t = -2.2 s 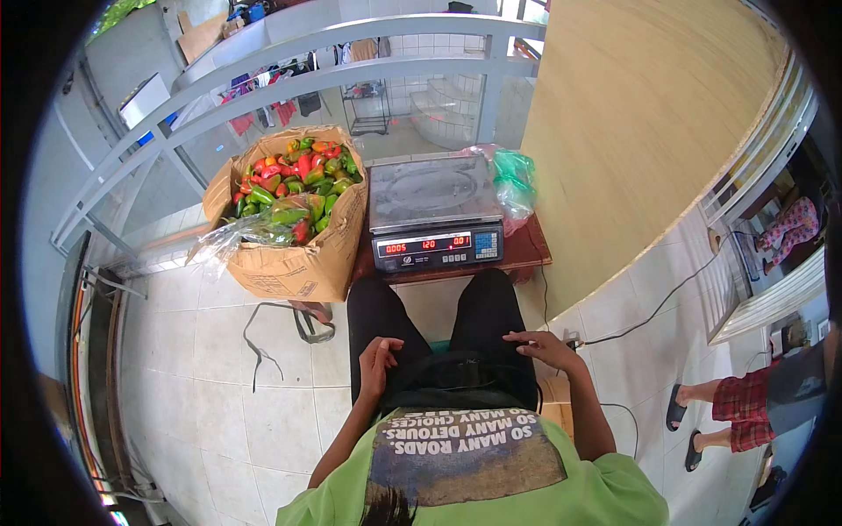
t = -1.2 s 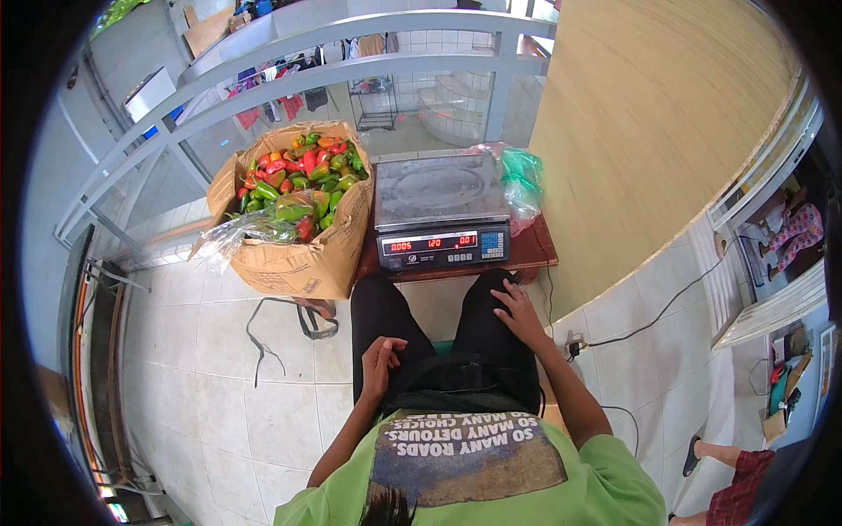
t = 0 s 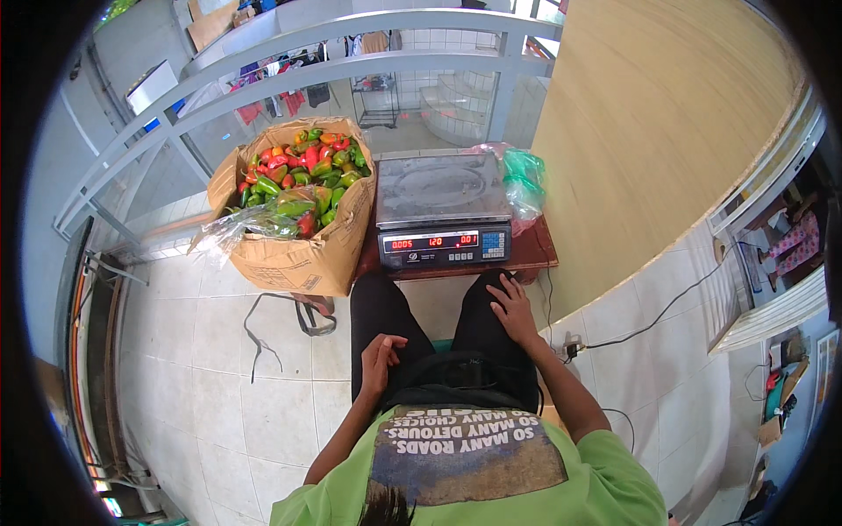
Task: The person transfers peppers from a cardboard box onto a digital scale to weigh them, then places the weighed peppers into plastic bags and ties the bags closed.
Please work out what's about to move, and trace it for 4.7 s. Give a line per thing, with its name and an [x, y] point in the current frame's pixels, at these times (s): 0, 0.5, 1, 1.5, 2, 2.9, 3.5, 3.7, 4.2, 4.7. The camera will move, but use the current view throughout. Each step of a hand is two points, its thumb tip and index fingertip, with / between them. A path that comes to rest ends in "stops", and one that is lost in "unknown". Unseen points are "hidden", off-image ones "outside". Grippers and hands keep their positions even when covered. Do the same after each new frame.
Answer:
clear plastic bag of peppers: [275, 217] [275, 217] [275, 217] [275, 217] [275, 217] [278, 203] [412, 236] [438, 260] [434, 254] [437, 272]

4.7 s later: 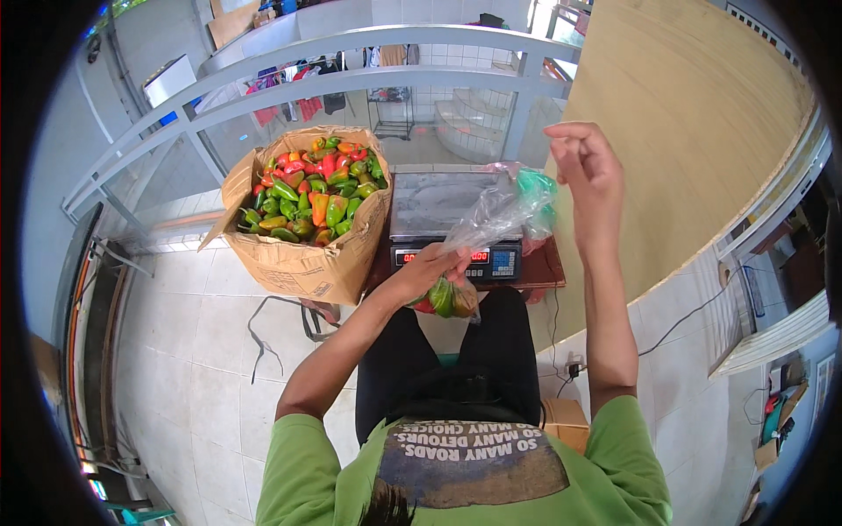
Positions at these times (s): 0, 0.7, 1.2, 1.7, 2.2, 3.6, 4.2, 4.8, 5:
clear plastic bag of peppers: [449, 287] [434, 270] [436, 286] [505, 250] [483, 232] [527, 263] [494, 283] [516, 272] [517, 247]
left hand: [464, 249]/[460, 270] [440, 256]/[446, 243] [442, 280]/[445, 265] [500, 200]/[496, 212] [461, 194]/[456, 208] [505, 227]/[500, 226] [503, 248]/[499, 241] [515, 221]/[509, 222] [484, 219]/[478, 221]
right hand: [541, 156]/[536, 142] [493, 241]/[490, 231] [522, 268]/[527, 273] [485, 235]/[472, 236] [463, 253]/[453, 269] [496, 249]/[481, 256] [531, 246]/[528, 238] [530, 241]/[504, 237] [490, 247]/[479, 264]

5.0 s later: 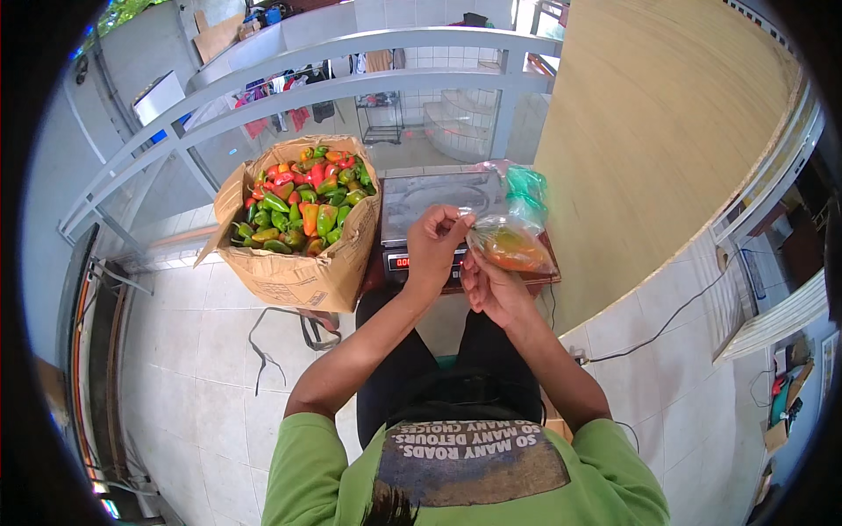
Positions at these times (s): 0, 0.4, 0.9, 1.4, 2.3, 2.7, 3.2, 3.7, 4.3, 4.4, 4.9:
clear plastic bag of peppers: [509, 246] [502, 247] [491, 266] [493, 265] [499, 265] [499, 268] [501, 275] [514, 281] [524, 287] [527, 291] [588, 316]
left hand: [473, 220]/[468, 222] [480, 234]/[473, 233] [488, 247]/[483, 241] [490, 252]/[490, 232] [492, 234]/[490, 226] [491, 230]/[489, 221] [485, 226]/[485, 217] [508, 244]/[509, 238] [520, 238]/[519, 234] [525, 240]/[524, 236] [428, 268]/[428, 265]
right hand: [481, 248]/[471, 265] [493, 256]/[495, 253] [499, 229]/[500, 241] [494, 239]/[500, 225] [503, 233]/[505, 229] [501, 230]/[500, 225] [503, 231]/[502, 229] [519, 247]/[515, 237] [530, 261]/[523, 253] [534, 260]/[527, 256] [596, 295]/[590, 304]

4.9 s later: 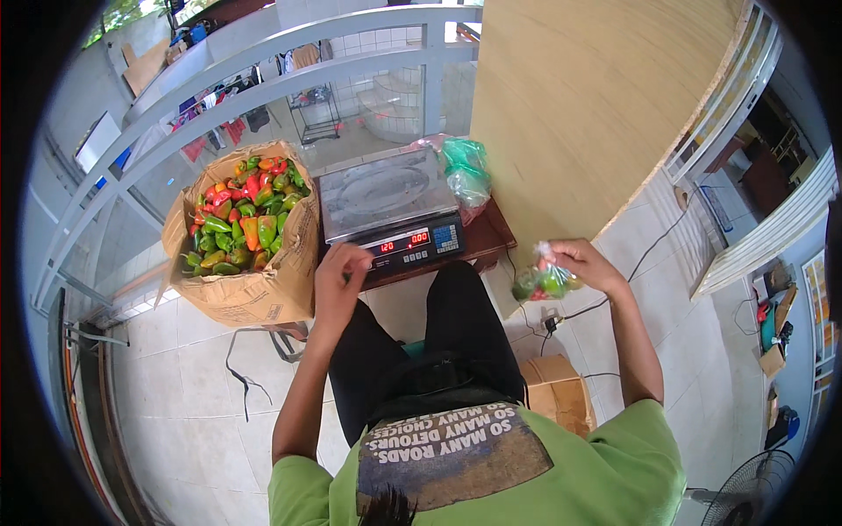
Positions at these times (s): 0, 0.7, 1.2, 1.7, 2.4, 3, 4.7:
clear plastic bag of peppers: [545, 279] [575, 414] [555, 418] hidden hidden hidden hidden
empty clear plastic bag: hidden hidden hidden hidden [467, 182] [474, 154] [407, 265]
left hand: [368, 262]/[367, 259] [336, 310]/[337, 311] [339, 312]/[340, 312] [338, 314]/[339, 313] [343, 314]/[343, 313] [342, 310]/[341, 310] [379, 215]/[395, 206]
right hand: [549, 256]/[545, 266] [565, 402]/[565, 403] [544, 418]/[543, 417] [528, 313]/[527, 320] [467, 160]/[467, 154] [492, 105]/[482, 97] [414, 191]/[422, 214]

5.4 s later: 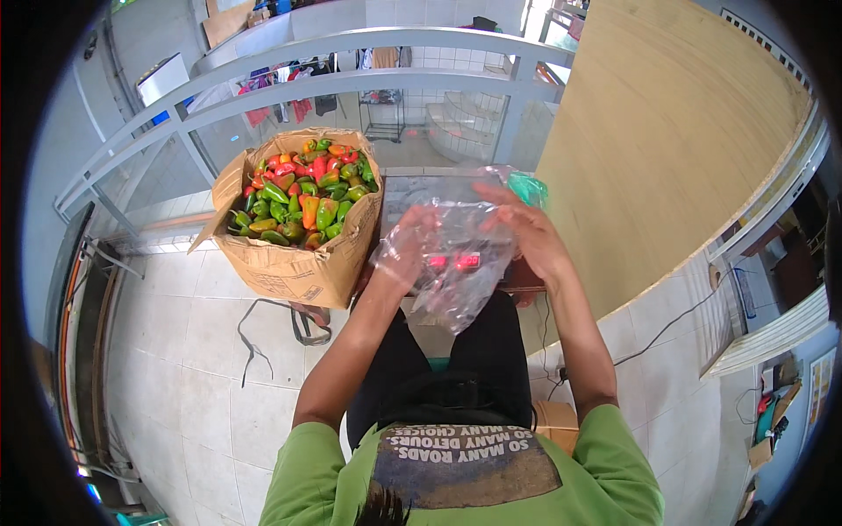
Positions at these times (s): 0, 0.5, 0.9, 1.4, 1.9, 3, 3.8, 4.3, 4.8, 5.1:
empty clear plastic bag: [445, 260] [454, 233] [440, 235] [400, 245] [400, 225] [396, 268] [401, 262] [449, 301] stops
left hand: [422, 218]/[429, 211] [400, 223]/[422, 212] [412, 233]/[413, 235] [396, 233]/[401, 229] [372, 217]/[382, 208] [303, 264]/[309, 257] [326, 248]/[322, 234] [458, 273]/[459, 257] [433, 244]/[434, 250] [440, 256]/[437, 262]
right hand: [502, 211]/[487, 221] [490, 211]/[486, 217] [531, 190]/[538, 179] [533, 226]/[534, 201] [492, 229]/[484, 216] [489, 245]/[488, 251] [494, 262]/[495, 274] [467, 268]/[472, 270] [485, 257]/[493, 261] [482, 260]/[487, 261]

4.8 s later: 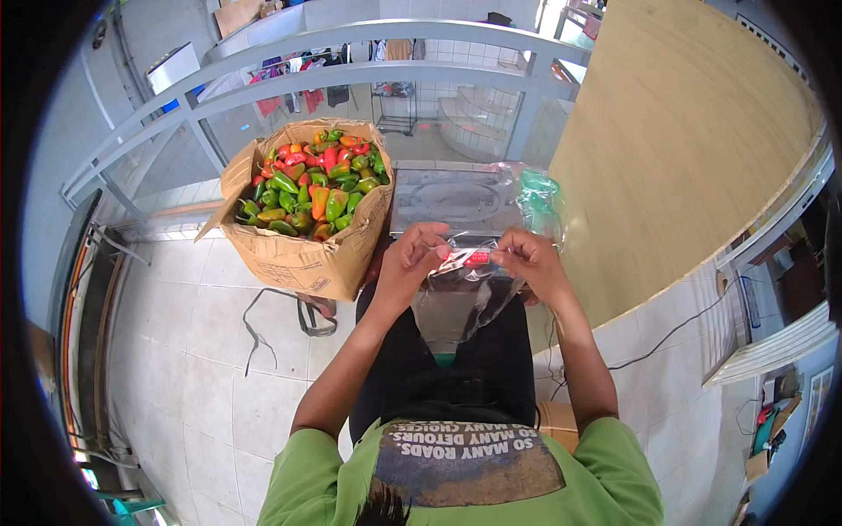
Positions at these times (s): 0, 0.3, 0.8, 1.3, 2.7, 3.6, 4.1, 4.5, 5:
left hand: [442, 240]/[443, 245] [449, 252]/[446, 258] [453, 255]/[449, 262] [453, 248]/[446, 262] [454, 246]/[445, 254] [462, 255]/[458, 261] [464, 256]/[458, 265] [455, 253]/[447, 265] [465, 258]/[458, 264]
right hand: [495, 255]/[502, 259] [491, 257]/[496, 259] [486, 262]/[488, 263] [491, 252]/[496, 260] [495, 252]/[490, 260] [494, 252]/[492, 261] [494, 253]/[491, 265] [497, 254]/[496, 265] [484, 261]/[487, 268]

